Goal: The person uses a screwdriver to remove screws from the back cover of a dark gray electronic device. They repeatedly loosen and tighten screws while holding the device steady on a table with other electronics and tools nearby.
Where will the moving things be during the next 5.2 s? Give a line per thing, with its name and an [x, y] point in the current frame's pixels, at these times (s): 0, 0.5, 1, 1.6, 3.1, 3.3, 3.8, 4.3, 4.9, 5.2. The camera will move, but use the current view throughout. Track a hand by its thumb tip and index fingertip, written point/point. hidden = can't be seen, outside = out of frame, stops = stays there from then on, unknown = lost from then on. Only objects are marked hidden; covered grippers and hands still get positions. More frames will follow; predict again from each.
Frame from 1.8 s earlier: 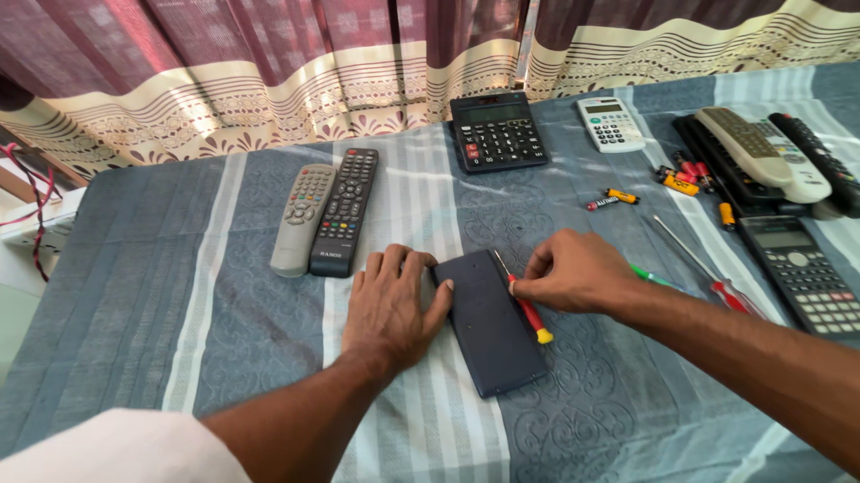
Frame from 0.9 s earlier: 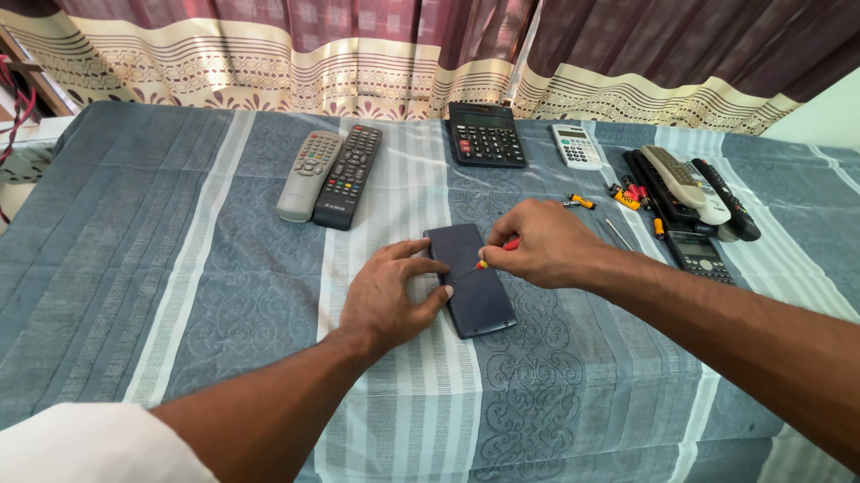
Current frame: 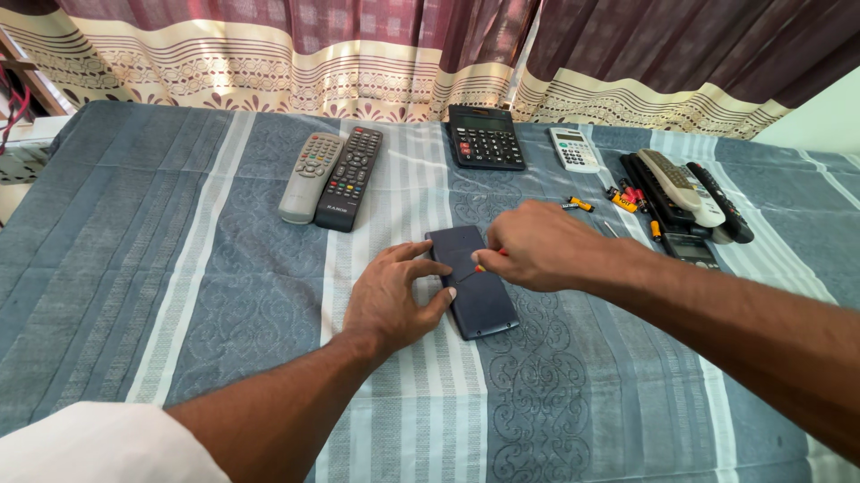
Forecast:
right hand: [483, 262]/[511, 266] [470, 274]/[484, 264] [476, 267]/[514, 259] [481, 283]/[474, 269] [475, 275]/[476, 263] [478, 276]/[474, 263] [476, 273]/[470, 263] [474, 270]/[479, 270] [468, 281]/[473, 271] [464, 286]/[472, 281]

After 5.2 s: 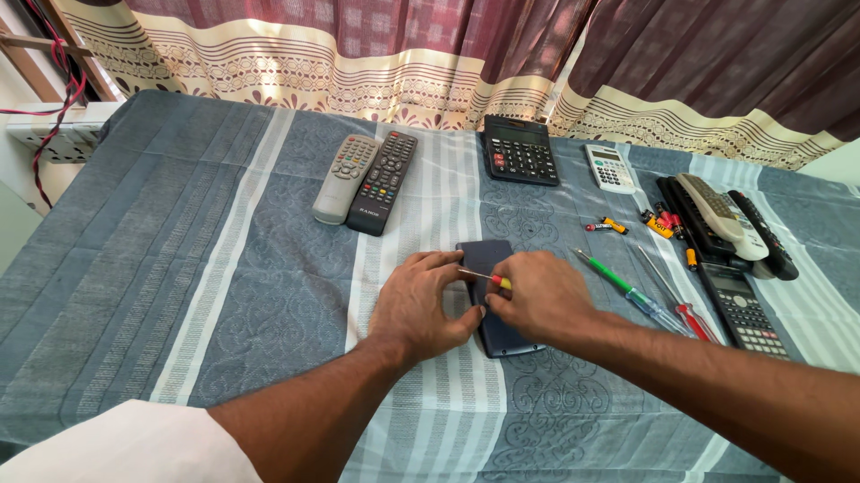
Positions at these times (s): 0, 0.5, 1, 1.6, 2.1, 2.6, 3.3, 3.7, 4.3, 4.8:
small red and yellow screwdriver: [503, 282] [491, 270] [509, 263] [533, 273] [529, 276] [506, 261] [504, 270] [502, 271] [511, 271] [509, 276]
left hand: [476, 314]/[467, 280] [475, 314]/[468, 275] [480, 316]/[467, 271] [479, 316]/[475, 285] [479, 317]/[475, 285] [474, 319]/[476, 298] [481, 317]/[478, 290] stops
right hand: [491, 300]/[499, 296] [491, 306]/[502, 296] [502, 293]/[503, 285] [517, 286]/[511, 276] [515, 288]/[511, 279] [497, 269]/[506, 254] [503, 261]/[531, 255] [511, 272]/[510, 264] [516, 279]/[536, 268] [504, 259]/[535, 257]

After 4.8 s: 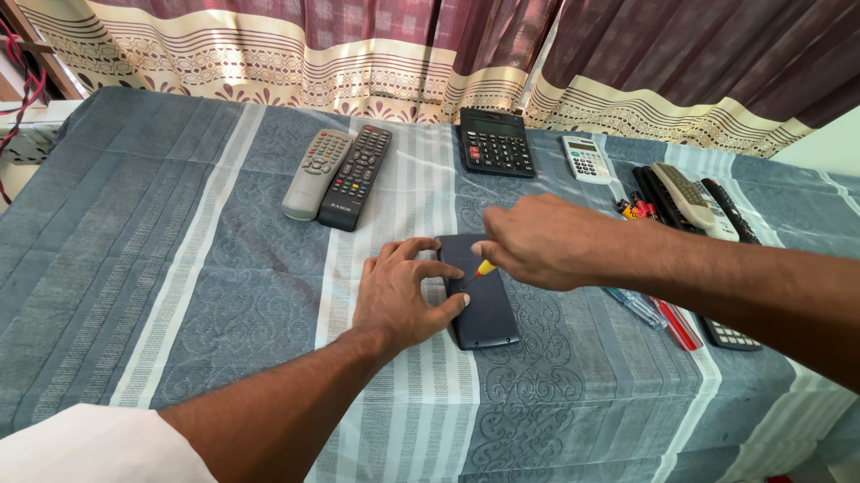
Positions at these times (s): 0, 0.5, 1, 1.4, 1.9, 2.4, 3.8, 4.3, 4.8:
small red and yellow screwdriver: [485, 267] [486, 268] [487, 276] [496, 276] [539, 259] [549, 247] stops
left hand: [463, 307]/[456, 282] [463, 308]/[456, 284] [463, 306]/[455, 284] [463, 308]/[456, 286] [459, 301]/[459, 290] [484, 261]/[479, 260] [462, 254]/[457, 236] [467, 323]/[458, 252] [475, 326]/[454, 248]
right hand: [478, 249]/[510, 247] [490, 272]/[495, 256] [481, 244]/[480, 234] [517, 267]/[490, 260] [520, 269]/[519, 254] [525, 257]/[525, 254] [513, 224]/[515, 221] [511, 226]/[515, 226] [488, 272]/[489, 268]

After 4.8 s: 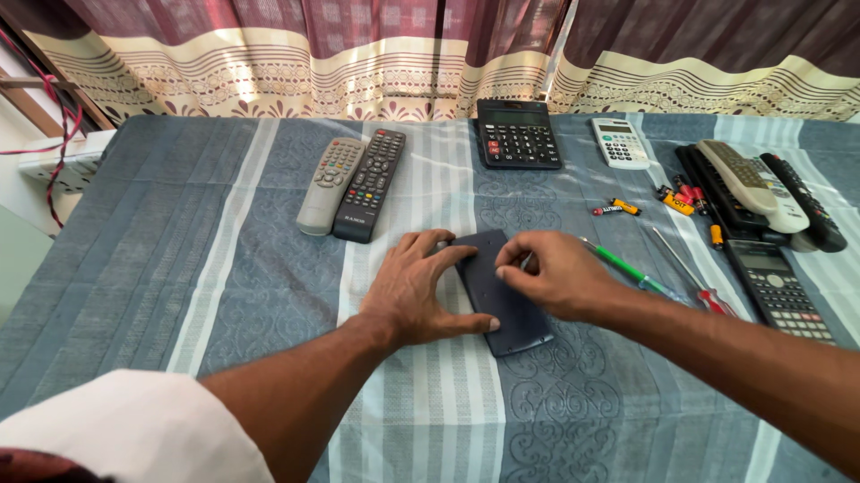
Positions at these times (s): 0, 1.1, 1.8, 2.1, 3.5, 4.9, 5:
small red and yellow screwdriver: [525, 260] [525, 260] [525, 260] [525, 260] [553, 277] [500, 286] [500, 286]
right hand: [506, 274]/[508, 269] [490, 299]/[490, 295] [494, 307]/[495, 295] [496, 308]/[490, 295] [559, 280]/[570, 262] [518, 274]/[523, 266] [517, 276]/[520, 265]

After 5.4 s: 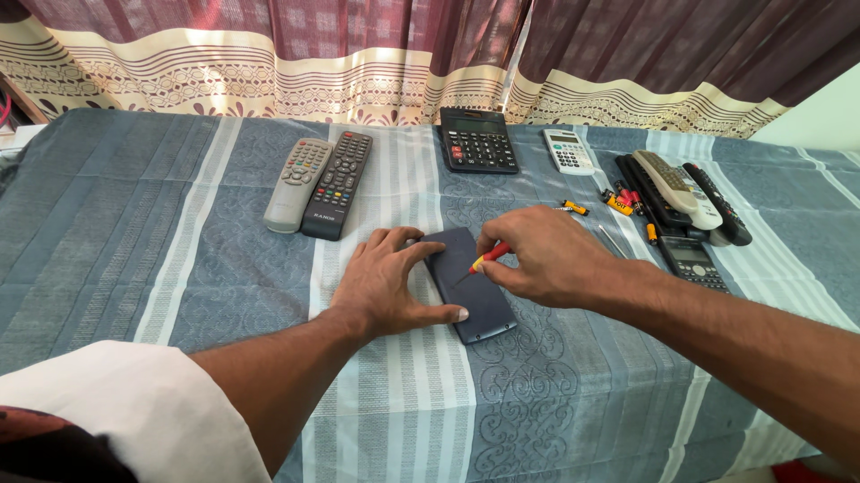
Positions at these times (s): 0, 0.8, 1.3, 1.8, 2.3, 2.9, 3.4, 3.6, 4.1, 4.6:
right hand: [487, 269]/[490, 259] [466, 266]/[483, 252] [467, 255]/[482, 235] [478, 255]/[499, 248] [468, 248]/[493, 240] [479, 246]/[512, 258] [491, 255]/[497, 245] [480, 249]/[502, 246] [493, 256]/[500, 237] [478, 248]/[516, 253]

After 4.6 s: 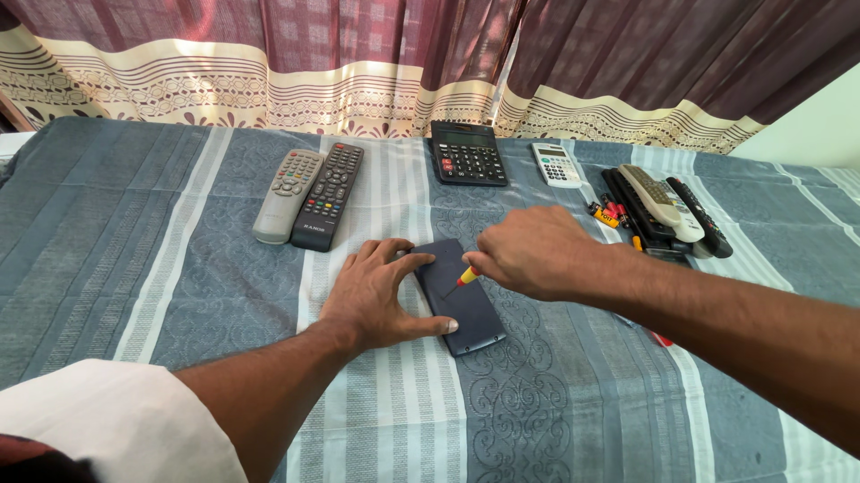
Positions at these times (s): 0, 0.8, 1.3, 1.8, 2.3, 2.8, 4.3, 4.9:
small red and yellow screwdriver: [469, 275] [458, 268] [464, 273] [465, 271] [467, 273] [481, 236] [508, 281] [487, 257]
left hand: [450, 338]/[425, 261] [450, 338]/[425, 262] [449, 337]/[426, 261] [450, 337]/[429, 258] [452, 337]/[431, 257] [452, 335]/[431, 258] [451, 335]/[427, 258] [429, 298]/[404, 244]
right hand: [469, 261]/[505, 267] [453, 263]/[472, 247] [460, 266]/[481, 255] [459, 262]/[487, 258] [467, 263]/[494, 257] [490, 228]/[506, 234] [507, 291]/[521, 297] [473, 284]/[479, 276]

